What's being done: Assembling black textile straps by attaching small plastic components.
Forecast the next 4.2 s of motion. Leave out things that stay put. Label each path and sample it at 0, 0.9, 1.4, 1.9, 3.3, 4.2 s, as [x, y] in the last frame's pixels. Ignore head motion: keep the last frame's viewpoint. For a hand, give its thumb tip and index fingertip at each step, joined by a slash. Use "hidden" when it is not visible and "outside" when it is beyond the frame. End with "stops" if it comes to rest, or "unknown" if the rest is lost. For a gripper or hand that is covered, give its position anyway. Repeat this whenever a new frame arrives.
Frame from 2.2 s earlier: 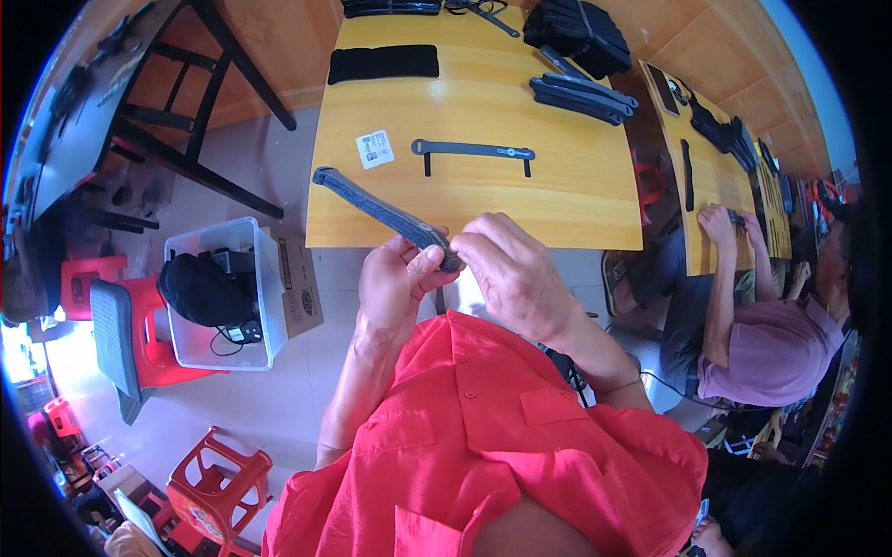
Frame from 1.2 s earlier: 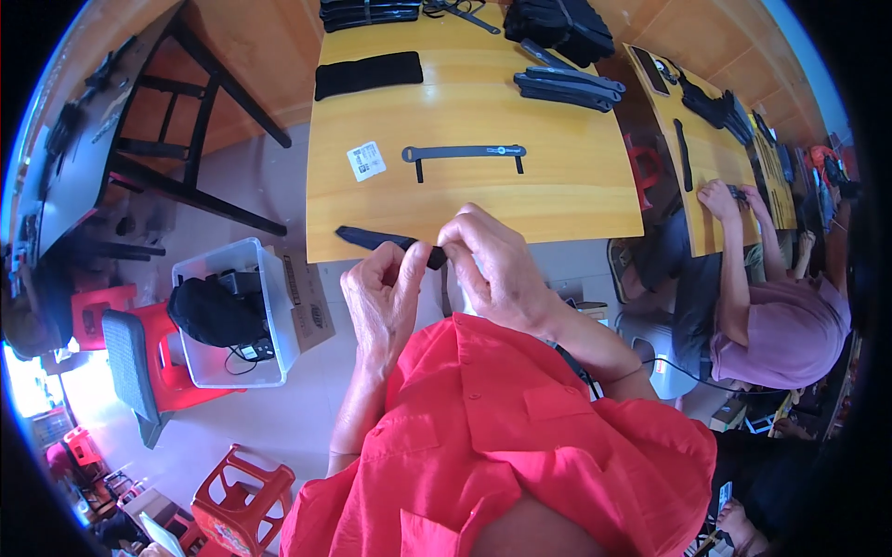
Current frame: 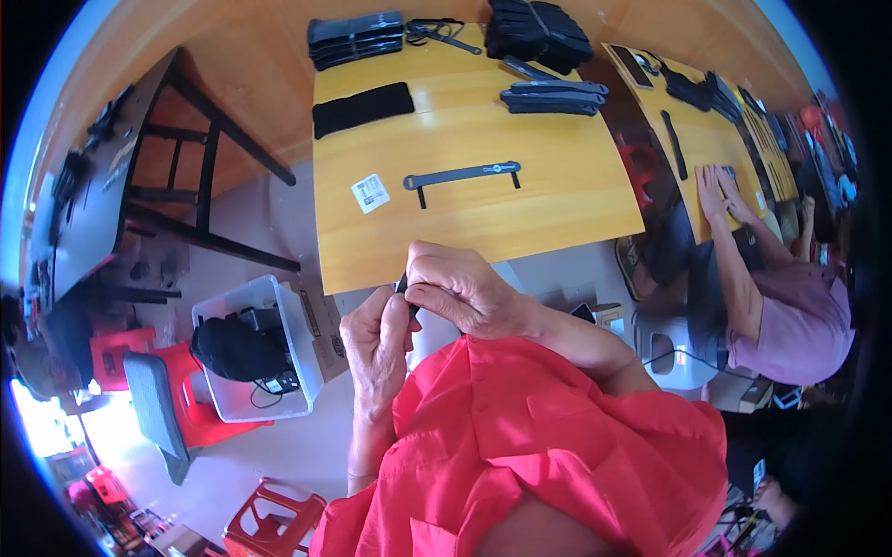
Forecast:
bunch of black straps: [406, 295] [317, 217] [357, 208] stops
black strap with white logo: hidden [601, 203] [591, 218] [514, 249] [464, 186] [464, 186]
left hand: [396, 292]/[410, 319] [298, 271]/[322, 278] [353, 261]/[368, 284] [513, 267]/[504, 267] [407, 192]/[406, 196] [406, 193]/[405, 193]
right hand: [409, 295]/[422, 296] [638, 180]/[642, 196] [622, 211]/[615, 205] [546, 242]/[535, 224] [521, 176]/[523, 179] [521, 174]/[523, 178]

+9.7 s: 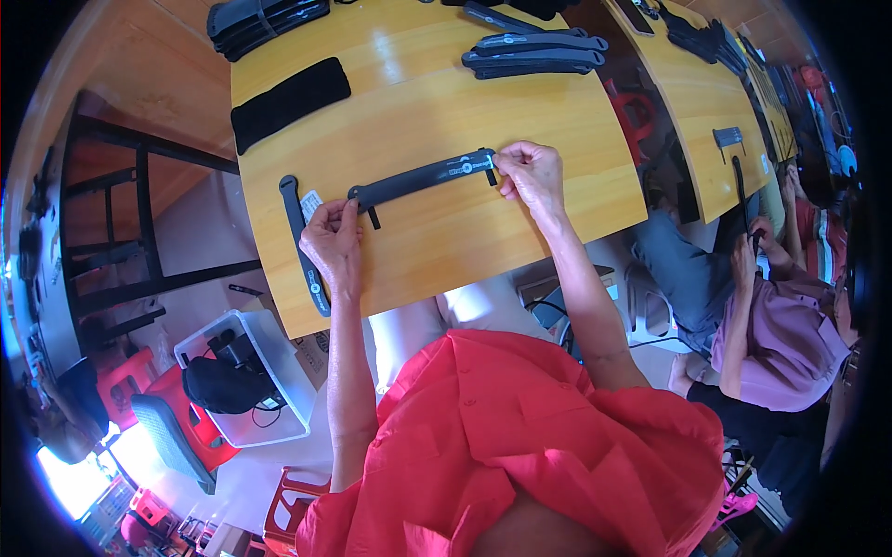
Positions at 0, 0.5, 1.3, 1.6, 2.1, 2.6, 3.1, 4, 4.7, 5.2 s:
left hand: [352, 200]/[351, 205] [352, 200]/[351, 205] [351, 200]/[350, 205] [351, 200]/[351, 205] [351, 200]/[350, 205] [351, 201]/[350, 205] [351, 200]/[349, 206] [352, 196]/[349, 203] [348, 193]/[340, 196] [396, 192]/[382, 167]

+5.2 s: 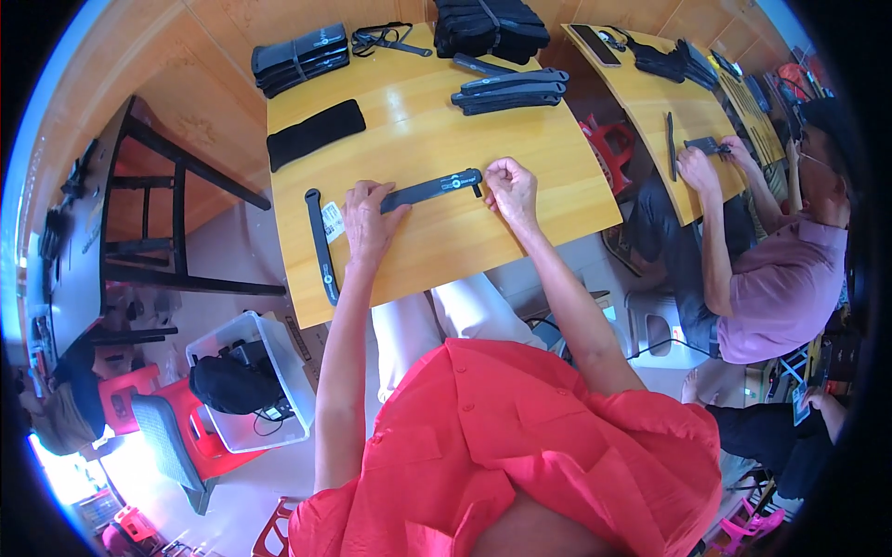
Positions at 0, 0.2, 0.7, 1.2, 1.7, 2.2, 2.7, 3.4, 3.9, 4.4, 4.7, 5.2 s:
bunch of black straps: [319, 245] [319, 245] [319, 245] [319, 245] [319, 245] [319, 245] [324, 237] [326, 302] [342, 288] stops
left hand: [401, 208]/[390, 186] [401, 202]/[395, 187] [430, 226]/[410, 187] [434, 233]/[408, 192] [431, 232]/[394, 189] [415, 244]/[378, 207] [346, 270]/[307, 260] [343, 327]/[344, 328] [358, 314]/[366, 286] [360, 307]/[362, 283] [372, 308]/[362, 285] [384, 307]/[370, 284]
right hand: [487, 172]/[487, 174] [487, 173]/[487, 175] [470, 187]/[472, 176] [448, 222]/[452, 181] [482, 197]/[489, 163] [479, 202]/[487, 167] [499, 187]/[506, 164] [486, 202]/[484, 191] [393, 313]/[381, 300] [407, 314]/[389, 307] [410, 313]/[395, 307] [417, 316]/[405, 310]

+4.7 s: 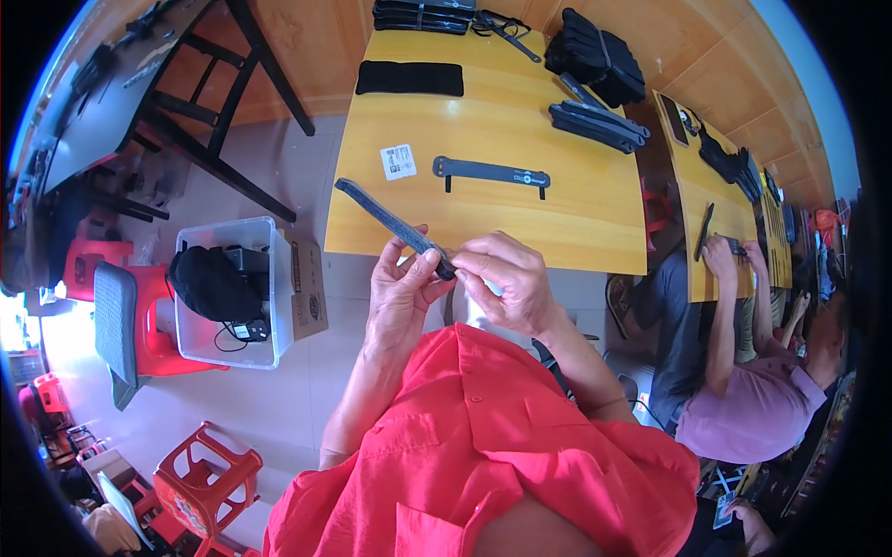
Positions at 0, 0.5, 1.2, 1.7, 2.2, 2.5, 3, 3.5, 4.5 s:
bunch of black straps: [393, 224] [398, 226] [389, 224] [391, 223] [391, 217] [384, 229] [401, 267] [427, 260] [446, 296]
left hand: [429, 252]/[420, 228] [440, 255]/[428, 231] [436, 256]/[421, 230] [436, 253]/[423, 226] [433, 254]/[423, 226] [437, 262]/[403, 290] [412, 306]/[393, 323] [424, 281]/[428, 316] [351, 326]/[331, 358]
right hand: [467, 270]/[458, 257] [471, 275]/[466, 264] [466, 271]/[462, 263] [465, 268]/[462, 258] [464, 266]/[461, 263] [452, 268]/[457, 267] [425, 315]/[418, 317] [436, 303]/[446, 298] [631, 201]/[631, 215]

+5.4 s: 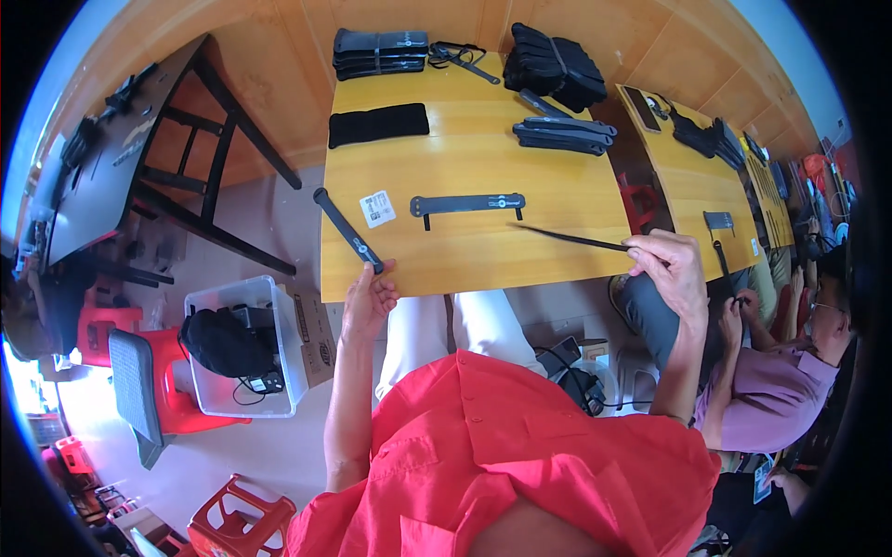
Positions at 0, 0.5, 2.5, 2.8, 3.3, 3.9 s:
black strap with white logo: [576, 240] [563, 279] [471, 216] stops
left hand: [364, 261]/[391, 261] [378, 263]/[404, 278] [411, 219]/[410, 220] stops
right hand: [636, 251]/[629, 244] [613, 276]/[602, 268] [526, 210]/[526, 212] stops

